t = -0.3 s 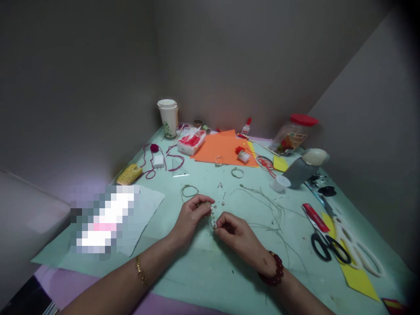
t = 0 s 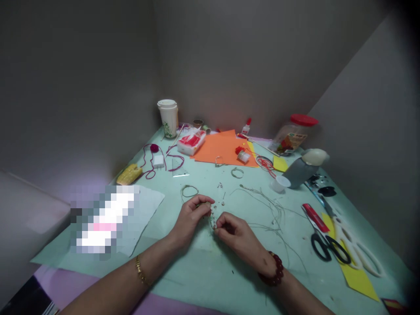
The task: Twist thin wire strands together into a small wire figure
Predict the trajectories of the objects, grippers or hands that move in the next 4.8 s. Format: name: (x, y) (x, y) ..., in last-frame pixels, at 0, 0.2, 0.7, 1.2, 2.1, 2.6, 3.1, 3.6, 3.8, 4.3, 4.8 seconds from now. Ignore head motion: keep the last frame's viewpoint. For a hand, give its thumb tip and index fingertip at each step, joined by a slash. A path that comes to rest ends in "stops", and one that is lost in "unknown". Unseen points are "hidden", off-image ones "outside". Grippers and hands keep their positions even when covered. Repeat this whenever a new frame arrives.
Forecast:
small beaded wire ring: (213, 218) (213, 218) (213, 217) (213, 217) (215, 215) (215, 217) (218, 209) (224, 212) (223, 213) (223, 213) (225, 219)
left hand: (210, 206)/(213, 204) (210, 205)/(212, 204) (209, 200)/(211, 200) (210, 201)/(212, 201) (213, 213)/(211, 218) (213, 215)/(210, 219) (217, 214)/(217, 219) (220, 222)/(222, 227) stops
right hand: (218, 230)/(219, 232) (217, 230)/(219, 231) (216, 225)/(220, 228) (216, 226)/(220, 228) (219, 225)/(220, 226) (218, 223)/(220, 227) (222, 225)/(223, 228) (229, 209)/(229, 220) (225, 214)/(228, 220) (227, 211)/(228, 217) (232, 215)/(226, 216)

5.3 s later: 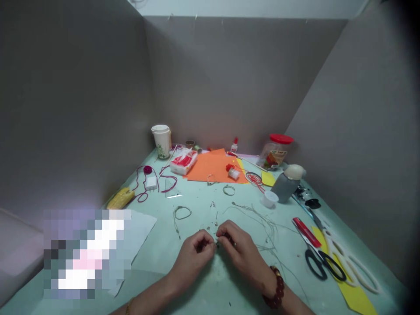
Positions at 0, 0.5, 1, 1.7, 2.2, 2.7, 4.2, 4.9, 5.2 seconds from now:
small beaded wire ring: (217, 242) (219, 239) (228, 175) (220, 175) stops
small coiled green beaded ring: (229, 190) (229, 190) (229, 190) (229, 190) (229, 190) (229, 190) (224, 200) (209, 234) (209, 235)
left hand: (215, 245)/(211, 251) (214, 242)/(214, 247) (210, 238)/(215, 241) (212, 246)/(220, 248) (213, 251)/(222, 251) (213, 254)/(224, 254) (208, 240)/(214, 234) (202, 230)/(206, 232) (202, 228)/(206, 230)
right hand: (222, 236)/(219, 242) (225, 234)/(224, 238) (234, 175)/(233, 175) (229, 183)/(228, 185) (191, 206)/(192, 209) (191, 209)/(190, 212) (230, 204)/(231, 206) (214, 240)/(212, 241) (214, 240)/(212, 243)

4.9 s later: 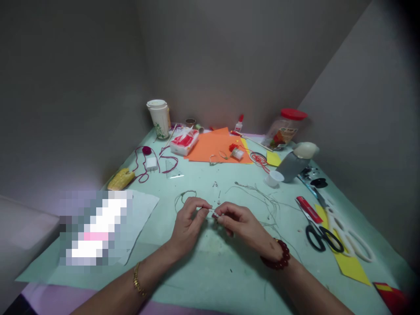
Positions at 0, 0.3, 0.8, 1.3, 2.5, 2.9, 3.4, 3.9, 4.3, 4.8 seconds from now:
left hand: (205, 208)/(209, 211) (205, 207)/(209, 208) (206, 204)/(204, 217) (204, 203)/(200, 216) (209, 207)/(210, 211) (209, 206)/(210, 211) (209, 207)/(210, 213) (209, 207)/(209, 213) (206, 204)/(209, 210) (201, 202)/(209, 208)
right hand: (218, 218)/(216, 219) (217, 218)/(216, 220) (215, 221)/(212, 222) (209, 224)/(208, 224) (209, 223)/(209, 226) (209, 222)/(210, 226) (212, 217)/(211, 227) (213, 216)/(208, 228) (213, 215)/(205, 225) (207, 226)/(207, 227)

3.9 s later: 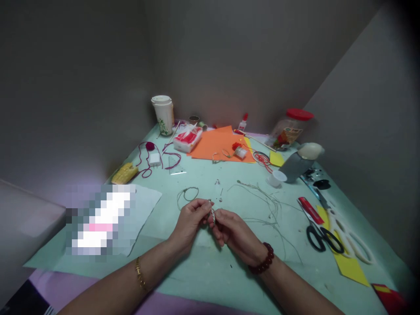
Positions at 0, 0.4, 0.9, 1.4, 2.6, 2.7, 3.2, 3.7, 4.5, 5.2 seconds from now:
small coiled green beaded ring: (213, 213) (211, 210) (211, 211) (211, 211) (214, 208) (215, 208) (216, 208) (213, 210) (210, 209) (241, 162)
left hand: (212, 203)/(212, 209) (209, 200)/(212, 207) (204, 198)/(211, 205) (204, 197)/(212, 203) (206, 198)/(214, 203) (207, 199)/(214, 203) (206, 199)/(212, 205) (211, 201)/(213, 213) (208, 199)/(212, 206) (220, 211)/(223, 221)
right hand: (215, 212)/(210, 223) (215, 211)/(208, 221) (210, 222)/(209, 223) (209, 222)/(209, 222) (216, 213)/(214, 220) (218, 213)/(216, 218) (218, 214)/(215, 219) (212, 215)/(212, 223) (212, 215)/(211, 224) (244, 167)/(240, 170)

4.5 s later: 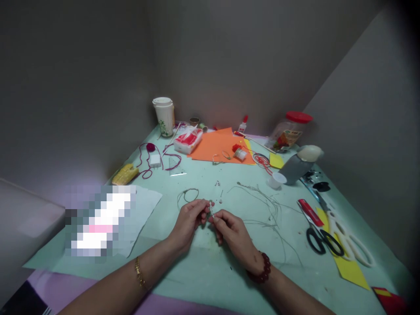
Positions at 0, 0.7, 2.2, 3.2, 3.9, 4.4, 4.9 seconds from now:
small coiled green beaded ring: (211, 210) (241, 164) (214, 202) (216, 211) (216, 217) (238, 171) (238, 171)
left hand: (208, 200)/(212, 207) (220, 212)/(223, 222) (212, 201)/(214, 208) (215, 212)/(216, 209) (212, 209)/(214, 212) (207, 204)/(209, 201) (213, 209)/(216, 212)
right hand: (213, 217)/(211, 225) (245, 168)/(240, 171) (223, 203)/(222, 209) (223, 207)/(221, 211) (222, 210)/(221, 216) (251, 163)/(253, 156) (258, 220)/(255, 222)

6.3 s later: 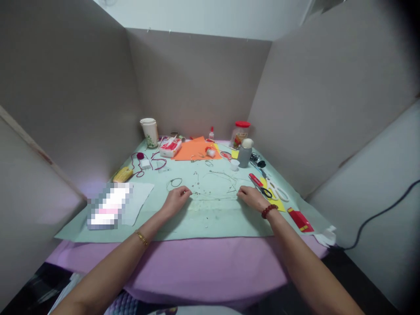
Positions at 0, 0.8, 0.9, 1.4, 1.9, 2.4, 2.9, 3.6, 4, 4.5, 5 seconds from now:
long thin green wire strand: (215, 198) (204, 183) (204, 183) (208, 178) (203, 188) (198, 195) (200, 186) (200, 188) (200, 188) (199, 191) (200, 184)
left hand: (190, 193)/(191, 197) (191, 178)/(192, 183) (191, 179)/(192, 183) (196, 191)/(198, 193) (199, 174)/(198, 181) (186, 176)/(187, 180) (200, 185)/(198, 190) (203, 186)/(200, 192) (202, 186)/(201, 192) stops
right hand: (240, 195)/(242, 199) (213, 188)/(214, 192) (213, 184)/(215, 187) (219, 171)/(221, 176) (207, 170)/(210, 174) (203, 174)/(204, 177) (205, 186)/(206, 192) (203, 193)/(202, 198) (199, 196)/(200, 202) (201, 200)/(204, 207) (203, 186)/(204, 192)

